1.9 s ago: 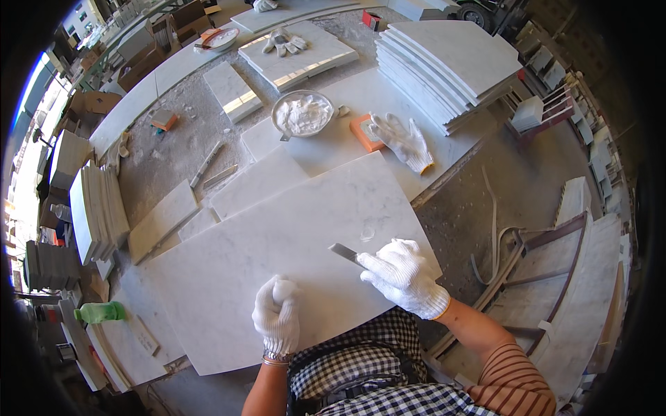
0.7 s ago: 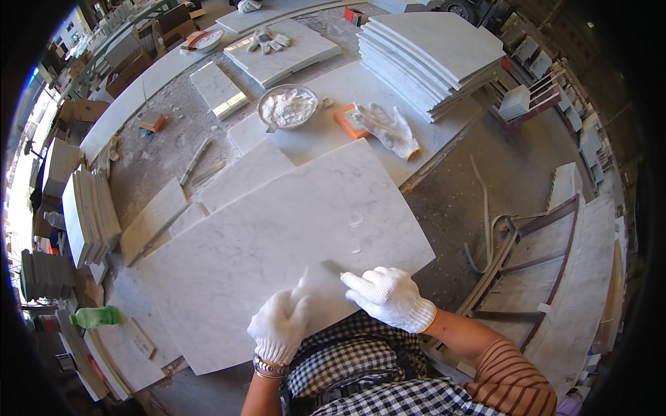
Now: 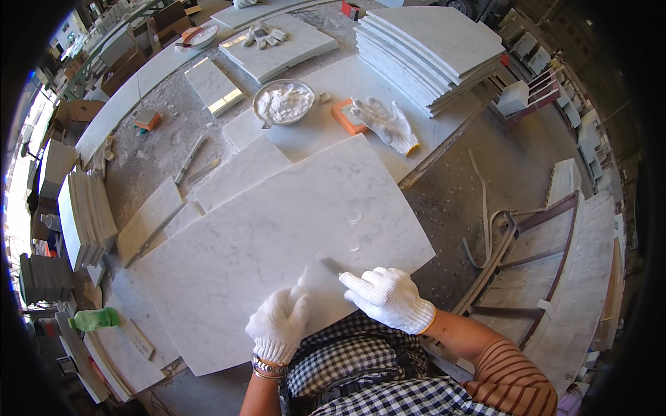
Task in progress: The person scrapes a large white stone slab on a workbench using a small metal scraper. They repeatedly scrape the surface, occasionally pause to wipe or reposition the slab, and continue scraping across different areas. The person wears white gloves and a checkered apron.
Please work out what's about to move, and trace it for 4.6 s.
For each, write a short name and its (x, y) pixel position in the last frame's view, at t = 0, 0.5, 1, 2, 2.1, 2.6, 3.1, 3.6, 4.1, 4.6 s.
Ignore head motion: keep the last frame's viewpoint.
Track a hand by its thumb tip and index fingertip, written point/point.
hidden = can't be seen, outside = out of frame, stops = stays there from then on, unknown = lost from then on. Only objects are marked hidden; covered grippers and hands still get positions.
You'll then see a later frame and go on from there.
flat metal scraper blade: (334, 267) (333, 261) (333, 267) (356, 247) (363, 240) (366, 237) (366, 237) (367, 236) (389, 216) (331, 147)
small translucent glue bottle: (298, 289) (299, 289) (304, 291) (313, 280) (314, 280) (314, 277) (312, 275) (306, 272) (238, 290) (200, 278)
left hand: (304, 297)/(289, 294) (307, 299)/(292, 295) (309, 299)/(294, 299) (313, 292)/(297, 296) (314, 289)/(297, 294) (313, 287)/(297, 295) (308, 285)/(294, 293) (301, 285)/(289, 286) (254, 288)/(238, 276) (216, 270)/(201, 264)
right hand: (350, 293)/(345, 273) (349, 291)/(345, 273) (349, 292)/(343, 275) (368, 279)/(370, 259) (375, 272)/(376, 254) (375, 268)/(379, 250) (374, 268)/(378, 252) (374, 268)/(378, 252) (394, 243)/(396, 221) (331, 155)/(327, 143)

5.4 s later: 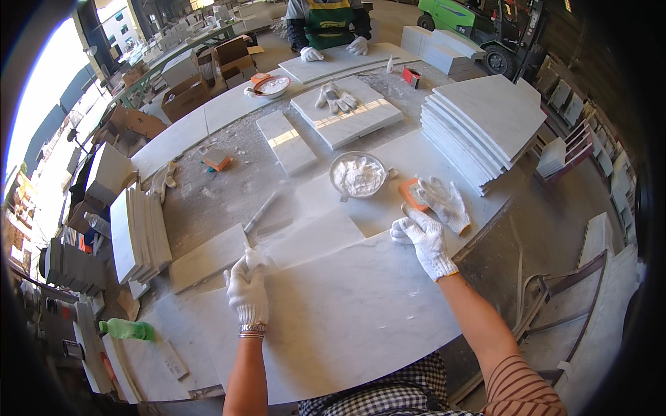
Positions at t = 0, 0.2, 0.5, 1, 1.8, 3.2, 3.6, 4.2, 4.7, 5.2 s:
flat metal scraper blade: (406, 213) (405, 207) (404, 201) (409, 230) (417, 280) (397, 237) (390, 237) (409, 225) (440, 247) (453, 270)
left hand: (257, 267)/(246, 260) (252, 266)/(243, 260) (254, 269)/(243, 260) (330, 321)/(307, 290) (424, 281)/(420, 291) (358, 255)/(339, 231) (361, 252)/(338, 231) (362, 253)/(340, 230) (434, 294)/(427, 275) (437, 274)/(406, 249)
right hand: (402, 223)/(402, 207) (401, 218)/(399, 205) (398, 215)/(395, 203) (417, 217)/(416, 202) (429, 305)/(432, 278) (411, 252)/(405, 235) (410, 248)/(399, 232) (422, 239)/(416, 223) (450, 266)/(449, 245) (461, 289)/(465, 260)

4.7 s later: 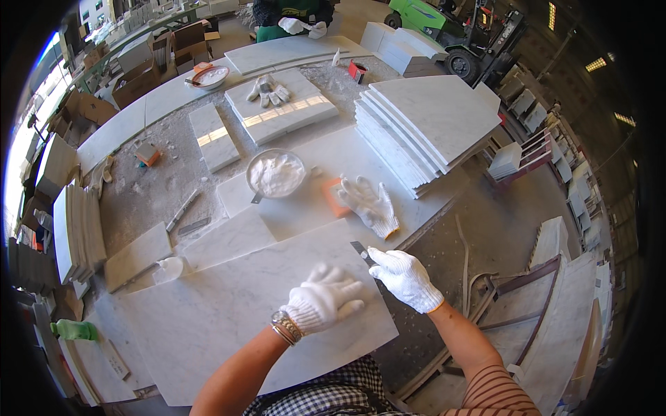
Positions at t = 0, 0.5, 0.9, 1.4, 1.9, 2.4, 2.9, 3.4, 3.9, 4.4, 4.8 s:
flat metal scraper blade: (362, 253) (371, 280) (340, 293) (255, 308) (268, 304) (272, 330) (264, 342) stops
flat metal scraper blade: (256, 198) (256, 198) (256, 198) (276, 189) (297, 180) (271, 324) (256, 336) (244, 343) (245, 344) (244, 349) (248, 333)
left hand: (354, 302)/(348, 281) (351, 284)/(321, 255) (347, 302)/(349, 305) (262, 312)/(267, 316) (272, 312)/(278, 310) (274, 342)/(277, 338) (262, 361)/(270, 362) stops
right hand: (373, 273)/(371, 251) (381, 300)/(386, 270) (354, 324)/(353, 291) (268, 225)/(270, 200) (318, 183)/(316, 182) (292, 319)/(290, 311) (278, 334)/(273, 328) (283, 349)/(267, 340) (282, 347)/(276, 339) (282, 354)/(271, 344) (282, 348)/(276, 340)

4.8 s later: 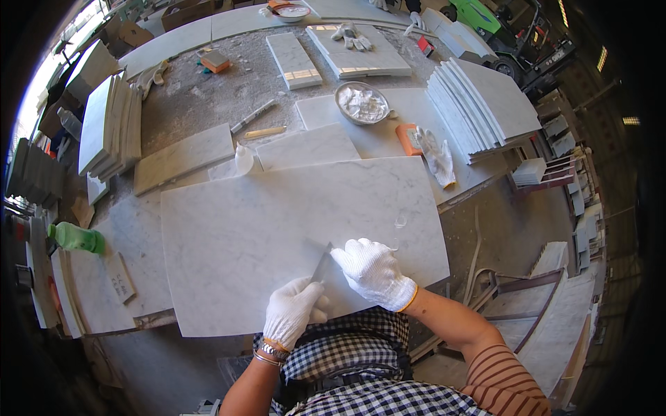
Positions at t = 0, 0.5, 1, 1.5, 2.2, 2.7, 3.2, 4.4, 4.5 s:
flat metal scraper blade: (322, 264) (322, 263) (323, 264) (327, 275) (317, 268) (319, 265) (355, 133) (357, 117) (357, 117)
flat metal scraper blade: (317, 246) (312, 256) (321, 246) (321, 248) (321, 248) (383, 219) (428, 196) (440, 250) (442, 249)
left hand: (318, 285)/(321, 288) (316, 286)/(320, 286) (315, 286)/(320, 286) (305, 282)/(327, 291) (313, 287)/(317, 297) (311, 290)/(312, 297) (333, 148)/(327, 165) (373, 230)/(354, 201) (374, 230)/(354, 191)
right hand: (339, 274)/(336, 263) (334, 281)/(335, 274) (340, 262)/(334, 253) (338, 253)/(332, 246) (342, 271)/(340, 268) (358, 240)/(356, 233) (416, 220)/(422, 216) (425, 276)/(423, 259) (428, 275)/(426, 258)

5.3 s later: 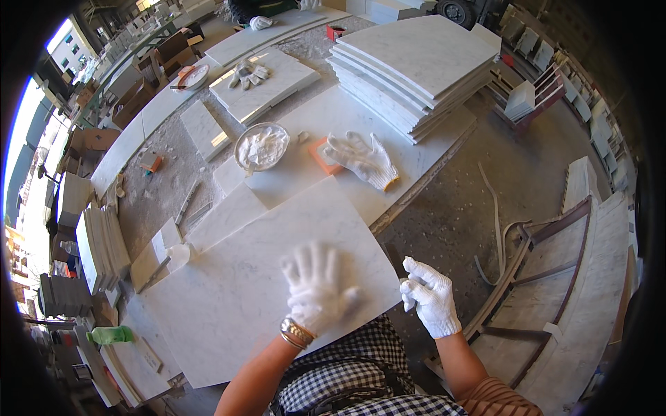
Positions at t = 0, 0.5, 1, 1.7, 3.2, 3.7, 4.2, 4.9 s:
flat metal scraper blade: (395, 260) (392, 264) (352, 302) (413, 264) (339, 248) (378, 260) (390, 269) (347, 277)
left hand: (357, 294)/(334, 259) (367, 298)/(350, 262) (344, 291)/(349, 297) (398, 350)/(402, 314) (275, 271)/(247, 243) (387, 324)/(376, 283) (364, 333)/(350, 298) (273, 304)/(245, 280)
right hand: (403, 283)/(403, 263) (398, 288)/(399, 267) (367, 325)/(367, 296) (410, 273)/(411, 270) (352, 265)/(347, 251) (388, 283)/(383, 256) (393, 294)/(396, 260) (357, 300)/(350, 276)

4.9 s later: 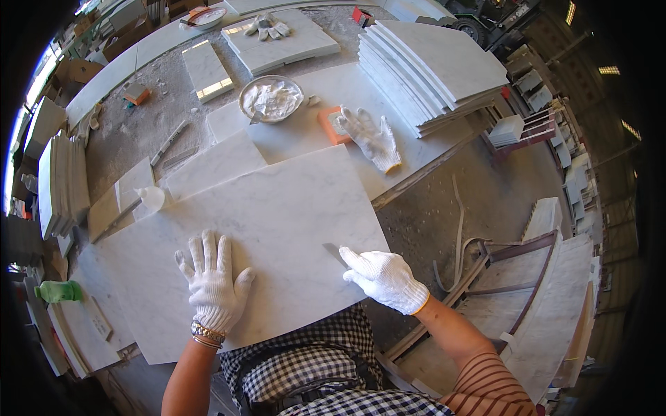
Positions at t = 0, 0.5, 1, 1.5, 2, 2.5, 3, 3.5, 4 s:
flat metal scraper blade: (336, 253) (314, 251) (361, 237) (360, 253) (313, 263) (301, 248) (278, 266) (325, 231) (340, 263)
left hand: (248, 273)/(221, 241) (248, 274)/(223, 241) (249, 271)/(221, 237) (360, 328)/(356, 290) (266, 298)/(241, 263) (234, 282)/(205, 253) (232, 282)/(206, 252) (232, 279)/(205, 249) (355, 327)/(340, 280)
right hand: (343, 279)/(340, 253) (337, 273)/(329, 247) (365, 264)/(364, 238) (369, 279)/(365, 251) (328, 286)/(321, 260) (314, 272)/(301, 247) (308, 270)/(293, 255) (338, 255)/(328, 231) (356, 288)/(348, 253)

